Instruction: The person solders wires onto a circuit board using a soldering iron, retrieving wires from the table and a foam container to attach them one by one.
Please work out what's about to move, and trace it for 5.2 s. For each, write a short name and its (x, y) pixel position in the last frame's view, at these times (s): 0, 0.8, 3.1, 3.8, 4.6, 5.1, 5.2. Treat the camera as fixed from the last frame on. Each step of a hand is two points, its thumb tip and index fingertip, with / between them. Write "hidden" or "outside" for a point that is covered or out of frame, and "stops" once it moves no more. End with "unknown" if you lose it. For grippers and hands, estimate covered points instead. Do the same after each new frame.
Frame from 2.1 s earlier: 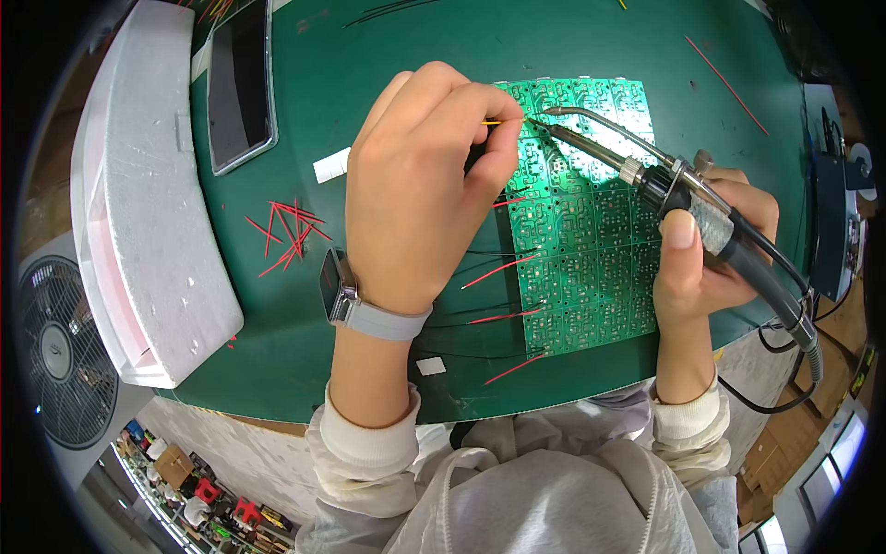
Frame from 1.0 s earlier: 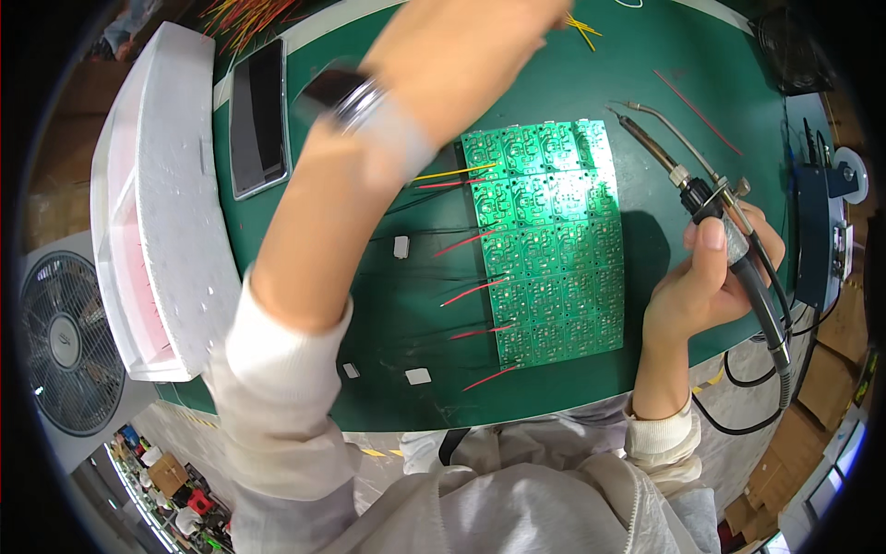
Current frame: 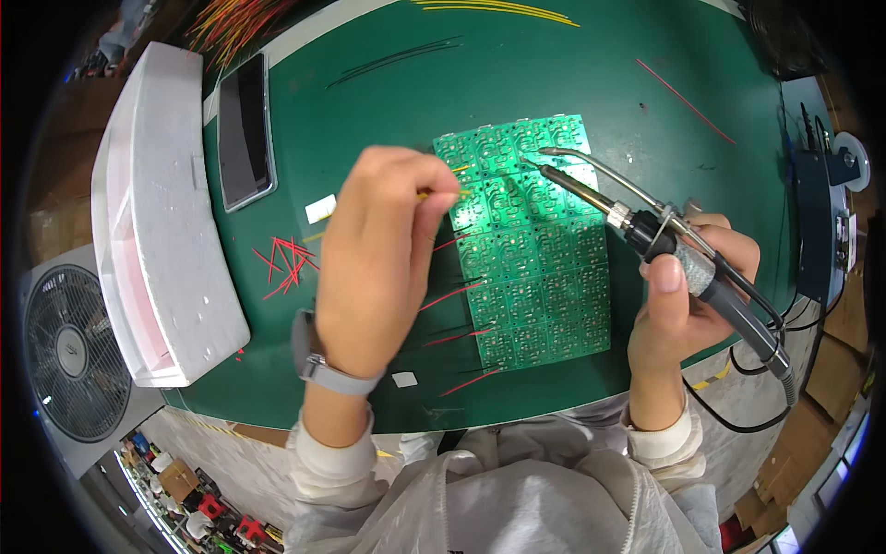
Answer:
soldering iron: (663, 248) (691, 272) (691, 269) (703, 270) (656, 285) (651, 288) (661, 281)
yellow wire: (422, 195) (396, 213) (399, 205) (385, 212) (413, 213) stops
left hand: (441, 187)/(440, 182) (520, 198)/(526, 191) (523, 195)/(537, 190) (524, 196)/(535, 190) outside outside outside
right hand: (648, 258)/(698, 233) (675, 296)/(728, 261) (675, 297)/(729, 257) (701, 296)/(747, 267) (634, 308)/(696, 279) (628, 313)/(691, 281) (643, 307)/(701, 276)

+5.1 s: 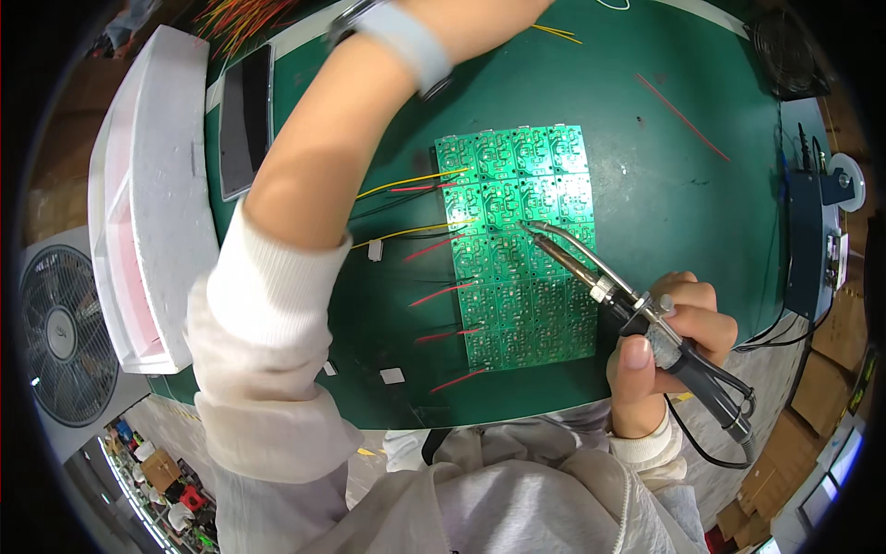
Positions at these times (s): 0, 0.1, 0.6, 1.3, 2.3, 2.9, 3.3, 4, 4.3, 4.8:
soldering iron: (637, 319) (647, 313) (644, 340) (634, 342) (649, 347) (659, 357) (713, 325) (758, 307) (755, 304) (740, 304)
yellow wire: hidden hidden (496, 259) (494, 269) hidden hidden (462, 247) stops
yellow wire: hidden hidden hidden hidden hidden hidden hidden hidden (624, 53) (581, 164)
left hand: outside (528, 5)/outside (485, 258)/(489, 249) (480, 268)/(485, 264) (504, 276)/(511, 272) (504, 279)/(516, 276) (518, 334)/(539, 313) (593, 134)/(592, 111) (613, 41)/(606, 27) (571, 100)/(569, 86)
right hand: (613, 340)/(676, 314) (628, 336)/(685, 309) (630, 362)/(683, 337) (623, 362)/(676, 334) (642, 372)/(688, 339) (661, 380)/(697, 350) (707, 357)/(744, 334) (751, 337)/(768, 322) (755, 331)/(767, 316) (730, 331)/(755, 316)

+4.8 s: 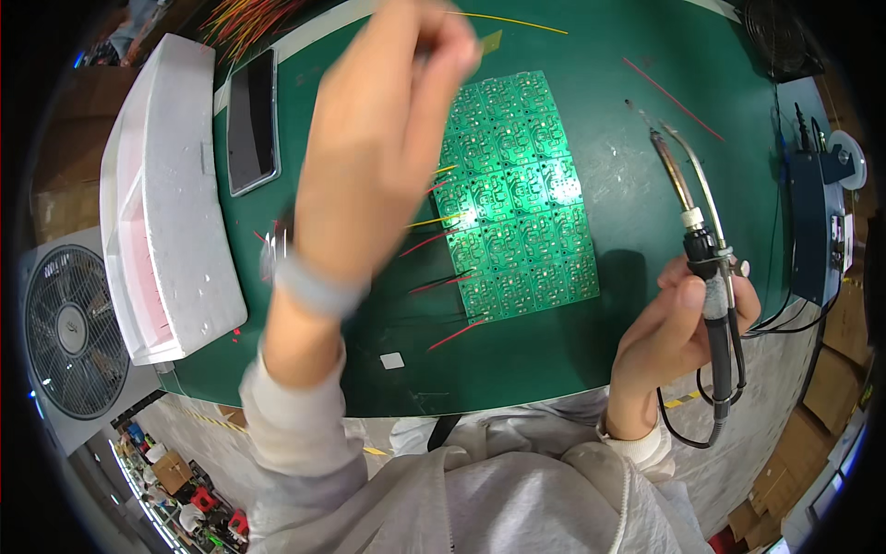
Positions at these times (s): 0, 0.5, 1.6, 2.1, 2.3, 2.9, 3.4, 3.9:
soldering iron: (705, 258) (623, 335) (595, 331) (593, 330) (591, 334) (595, 337) (620, 332) (686, 264)
yellow wire: (504, 132) (451, 274) (443, 273) (449, 272) (448, 273) (453, 274) (454, 272) (397, 288)
left hand: (464, 67)/(462, 56) (454, 273)/(451, 270) (452, 269)/(448, 268) (455, 268)/(451, 268) (453, 268)/(449, 267) (453, 268)/(449, 267) (450, 267)/(450, 265) (452, 105)/(457, 86)
right hand: (692, 287)/(727, 272) (597, 354)/(659, 328) (579, 359)/(636, 318) (577, 351)/(634, 319) (574, 358)/(629, 325) (578, 365)/(626, 325) (606, 357)/(665, 326) (676, 284)/(713, 271)

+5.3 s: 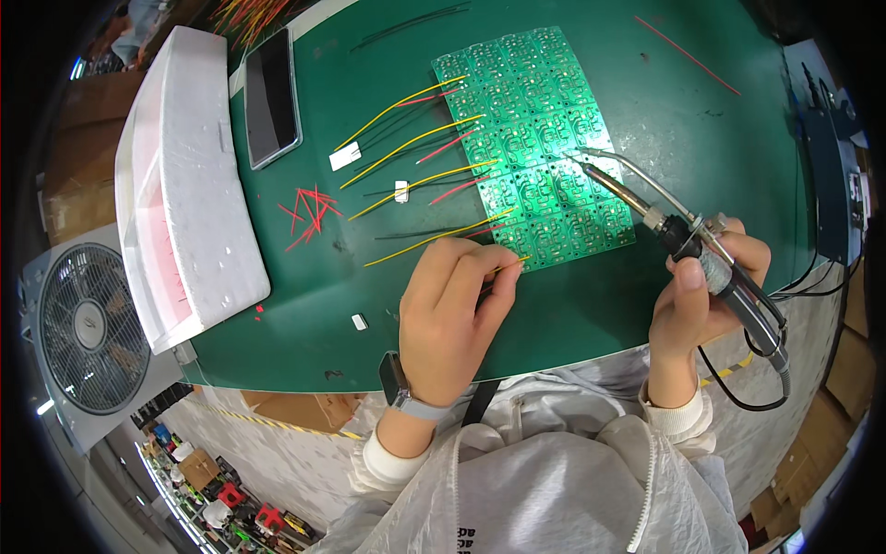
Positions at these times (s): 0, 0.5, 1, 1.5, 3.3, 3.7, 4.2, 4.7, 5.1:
soldering iron: (685, 244) (660, 307) (651, 309) (647, 311) (651, 315) (683, 303) (699, 290) (739, 262) (783, 283)
green circuit board panel: (539, 145) (539, 145) (539, 145) (539, 145) (539, 145) (539, 145) (539, 145) (534, 143) (576, 150)
yellow wire: (489, 283) (492, 272) (495, 270) (494, 269) (504, 267) (506, 268) (497, 264) stops
left hand: (509, 269)/(504, 260) (505, 266)/(500, 257) (509, 267)/(506, 257) (512, 265)/(508, 257) (516, 265)/(512, 256) (514, 266)/(510, 257) (515, 267)/(503, 240) (521, 271)/(488, 233) (591, 133)/(599, 91)
right hand: (678, 262)/(714, 239) (645, 329)/(697, 294) (634, 335)/(684, 295) (629, 337)/(679, 299) (633, 338)/(683, 304) (671, 326)/(719, 296) (680, 314)/(733, 292) (726, 289)/(767, 277) (777, 312)/(790, 298)

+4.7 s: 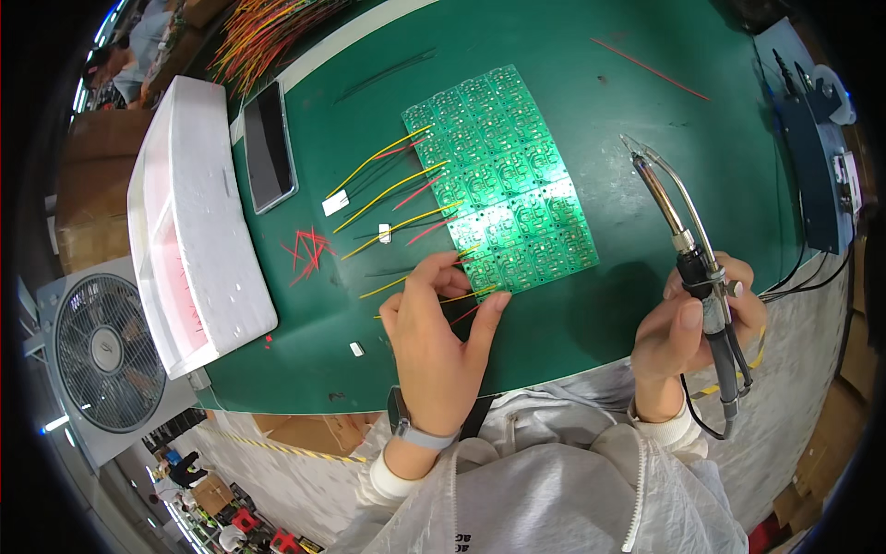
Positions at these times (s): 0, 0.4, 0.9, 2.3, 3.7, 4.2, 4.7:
soldering iron: (698, 274) (754, 288) (765, 293) (619, 183) (596, 200) stops
green circuit board panel: (501, 181) (560, 241) stops
long red wire: (652, 68) (652, 68) (652, 68) (452, 173) (469, 174) (474, 173) (456, 184)
left hand: (496, 298)/(462, 267) (547, 169)/(548, 131) (658, 70)/(653, 57) (469, 172)/(465, 166) stops
right hand: (684, 302)/(731, 285) (747, 318)/(764, 301) (758, 321)/(775, 309) (612, 197)/(664, 165) (584, 210)/(629, 180) (579, 215)/(630, 186) (583, 217)/(635, 189)

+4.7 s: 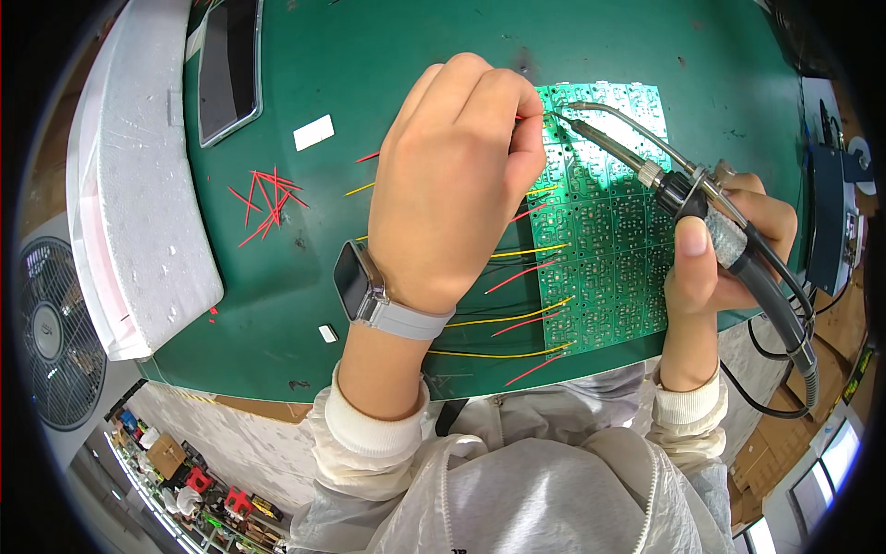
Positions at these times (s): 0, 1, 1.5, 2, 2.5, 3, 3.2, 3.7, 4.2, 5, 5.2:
soldering iron: (691, 202) (739, 162) (737, 161) (731, 162) (729, 158) (728, 158) (730, 157) (748, 161) (752, 167) (711, 256) (691, 282)
long red wire: (492, 127) (441, 151) stops
bunch of long red wires: hidden (104, 112) (120, 95) (132, 82) (142, 73) (118, 89) (119, 88) outside (488, 26) (458, 19) (458, 19)
long red wire: hidden hidden hidden hidden hidden hidden hidden hidden hidden (530, 186) (548, 184)
right hand: (680, 217)/(731, 200) (734, 174)/(761, 172) (731, 169)/(755, 170) (723, 171)/(749, 168) (716, 168)/(747, 163) (716, 165)/(745, 163) (718, 166)/(745, 163) (735, 169)/(759, 169) (743, 174)/(767, 180) (691, 276)/(740, 254) (668, 301)/(724, 282)

